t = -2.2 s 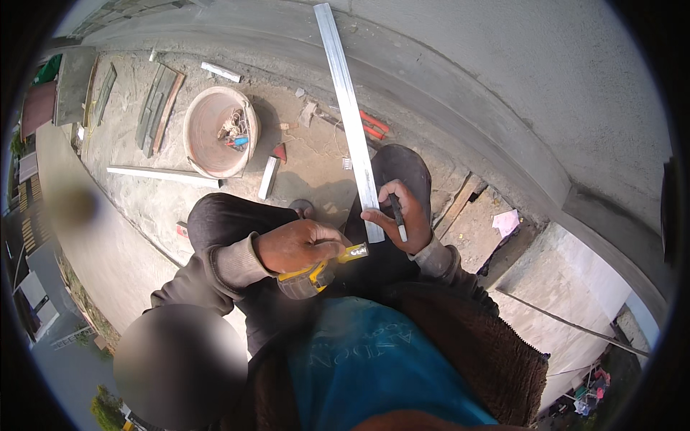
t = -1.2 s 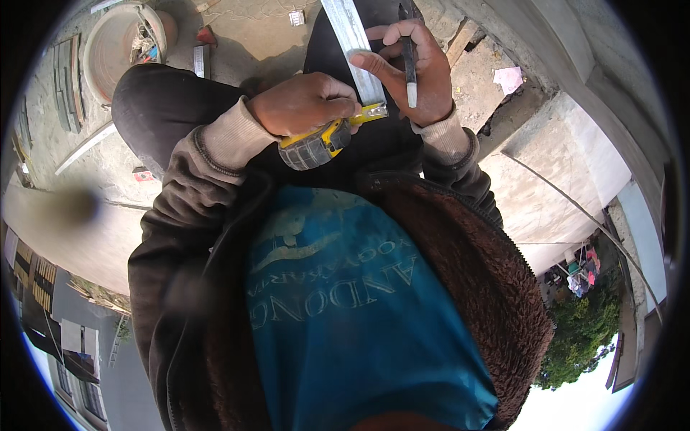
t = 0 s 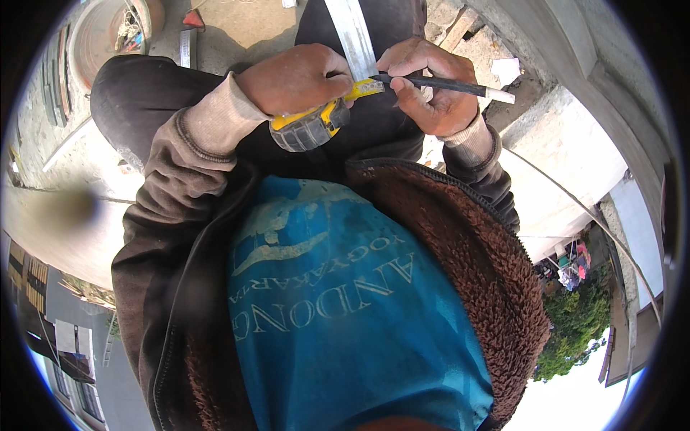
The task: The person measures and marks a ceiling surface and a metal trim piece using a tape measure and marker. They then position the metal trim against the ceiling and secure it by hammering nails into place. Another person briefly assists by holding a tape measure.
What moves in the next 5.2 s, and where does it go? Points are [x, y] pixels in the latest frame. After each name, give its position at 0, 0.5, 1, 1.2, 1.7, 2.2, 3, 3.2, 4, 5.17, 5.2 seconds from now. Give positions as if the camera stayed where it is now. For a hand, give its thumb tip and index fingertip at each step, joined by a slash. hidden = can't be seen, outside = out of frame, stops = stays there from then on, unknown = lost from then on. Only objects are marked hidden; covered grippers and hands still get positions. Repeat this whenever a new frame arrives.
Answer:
silver metal trim piece: [350, 32] [353, 34] [354, 34] [353, 34] [353, 33] [348, 28] outside outside outside [394, 1] [393, 2]
yellow tape measure: [308, 127] [312, 126] [312, 127] [311, 126] [310, 127] [308, 125] outside outside hidden hidden hidden
black marker with white end: [447, 85] [445, 82] [441, 84] [440, 83] [439, 85] outside [441, 80] [452, 98] [450, 112] hidden hidden
left hand: [352, 85]/[341, 99] [353, 83]/[344, 97] [352, 84]/[340, 98] [351, 84]/[342, 98] [350, 85]/[342, 99] [348, 83]/[342, 97] outside outside unknown
right hand: [395, 81]/[396, 72] [397, 80]/[399, 75] [393, 82]/[397, 75] [392, 82]/[396, 76] [391, 82]/[397, 76] outside [389, 59]/[405, 37] [407, 81]/[422, 58] [418, 84]/[432, 64] unknown

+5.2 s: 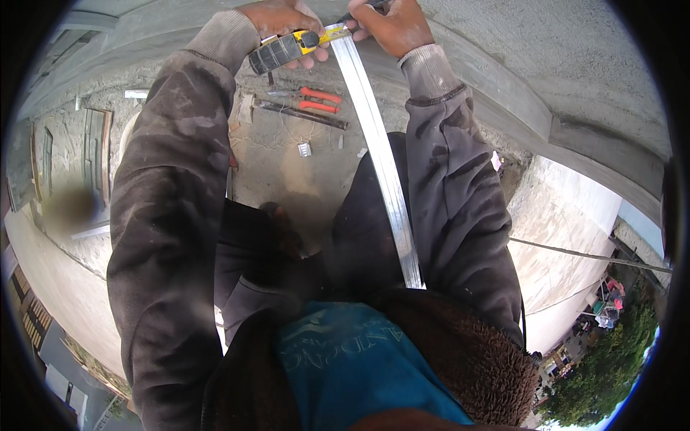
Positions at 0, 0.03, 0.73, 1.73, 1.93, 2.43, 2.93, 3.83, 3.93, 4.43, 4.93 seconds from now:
silver metal trim piece: [381, 151] [381, 151] [382, 146] [386, 145] [396, 140] [567, 221] hidden outside hidden hidden hidden
yellow tape measure: [282, 51] [282, 51] [285, 48] [288, 50] [250, 85] [233, 86] hidden hidden hidden hidden hidden
black marker with white end: [364, 9] [364, 9] [358, 9] [414, 134] [433, 146] [599, 269] [640, 170] outside outside outside outside
left hand: [327, 33]/[323, 45] [327, 33]/[323, 45] [322, 28]/[321, 41] [332, 28]/[327, 42] [274, 22]/[285, 49] [206, 69]/[201, 95] outside unknown
right hand: [355, 7]/[357, 11] [355, 7]/[357, 10] [349, 5]/[354, 9] [381, 120]/[397, 116] [396, 135]/[414, 129] [604, 236]/[616, 224] unknown

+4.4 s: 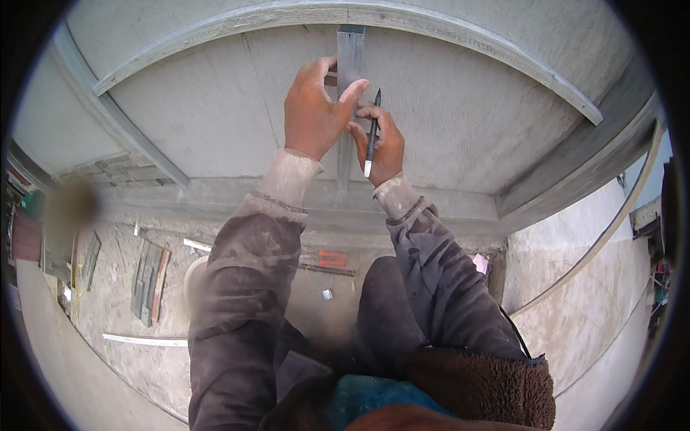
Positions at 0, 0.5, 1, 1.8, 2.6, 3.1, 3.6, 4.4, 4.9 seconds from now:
silver metal trim piece: [348, 92] [346, 86] [347, 89] [339, 160] [340, 160] [340, 168] [337, 167] [348, 103] [349, 99]
black marker with white end: [373, 134] [369, 131] [370, 130] [365, 140] [392, 201] [354, 201] stops
left hand: [364, 86]/[338, 65] [361, 79]/[334, 64] [364, 76]/[335, 64] [353, 52]/[333, 50] [354, 52]/[329, 45] [355, 53]/[333, 43] [355, 54]/[333, 45] [359, 63]/[337, 53] [355, 67]/[330, 53]
right hand: [346, 126]/[361, 114] [346, 121]/[358, 110] [348, 120]/[359, 111] [351, 109]/[360, 104] [374, 182]/[377, 177] [348, 194]/[354, 192] stops

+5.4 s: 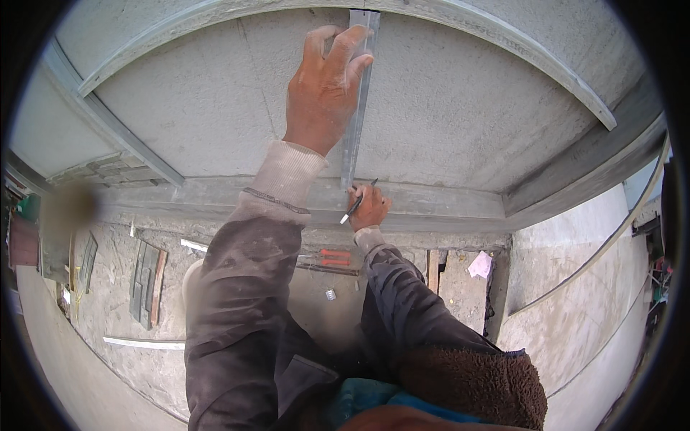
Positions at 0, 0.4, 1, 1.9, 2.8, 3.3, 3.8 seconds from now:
black marker with white end: [358, 201] [358, 202] [358, 202] [347, 256] [396, 199] hidden hidden
hammer with dark handle: [326, 269] [326, 269] [326, 269] [326, 269] [326, 269] [326, 269] [308, 267]
left hand: [368, 62]/[362, 32] [359, 68]/[386, 35] [362, 64]/[388, 34] unknown
right hand: [350, 191]/[357, 193] [351, 191]/[358, 193] [350, 192]/[357, 190] [344, 258]/[353, 248] [408, 201]/[412, 194] [365, 254]/[365, 249] [321, 283]/[316, 275]

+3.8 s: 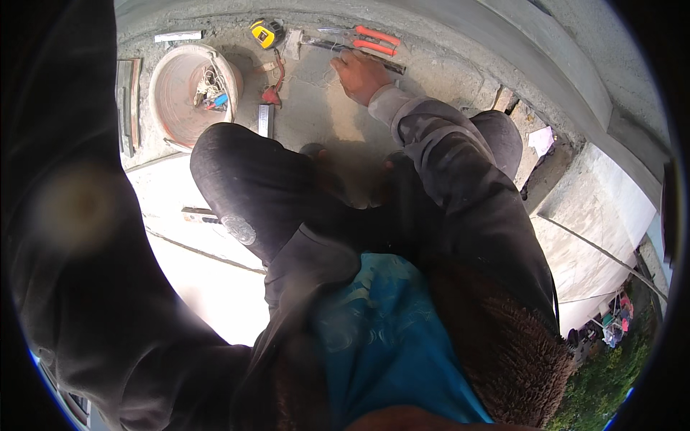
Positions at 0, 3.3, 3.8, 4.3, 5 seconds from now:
hammer with dark handle: [332, 47] hidden [663, 256] hidden hidden
thin white string: [315, 78] [562, 121] [532, 141] hidden hidden

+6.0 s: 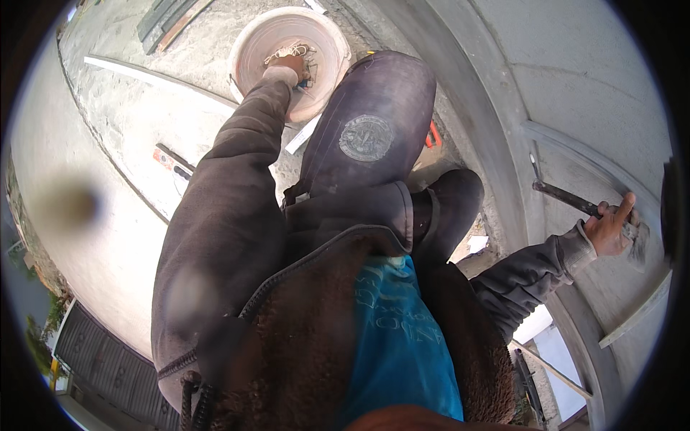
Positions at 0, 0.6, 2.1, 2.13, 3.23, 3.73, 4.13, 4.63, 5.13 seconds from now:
silver metal trim piece: [588, 154] [615, 162] [665, 215] [664, 214] [665, 200] hidden hidden hidden [666, 198]
hammer with dark handle: [598, 213] [606, 198] [579, 241] [582, 249] [601, 229] [621, 205] [595, 235] [589, 248] [581, 250]
small nail: hidden hidden [657, 213] [656, 212] [655, 199] [655, 197] [657, 207] [657, 207] [655, 200]
left hand: [307, 74]/[299, 74] [293, 56]/[282, 59] [650, 214]/[657, 208] [651, 214]/[657, 208] [653, 205]/[657, 191] [658, 198]/[651, 189] [652, 210]/[659, 204] [650, 216]/[659, 204] [650, 198]/[657, 201]
right hand: [615, 200]/[625, 201] [617, 168]/[618, 177] [593, 210]/[595, 214] [597, 219]/[599, 222] [590, 237]/[608, 239] [604, 224]/[617, 225] [598, 235]/[614, 239] [600, 244]/[614, 243] [598, 238]/[613, 244]

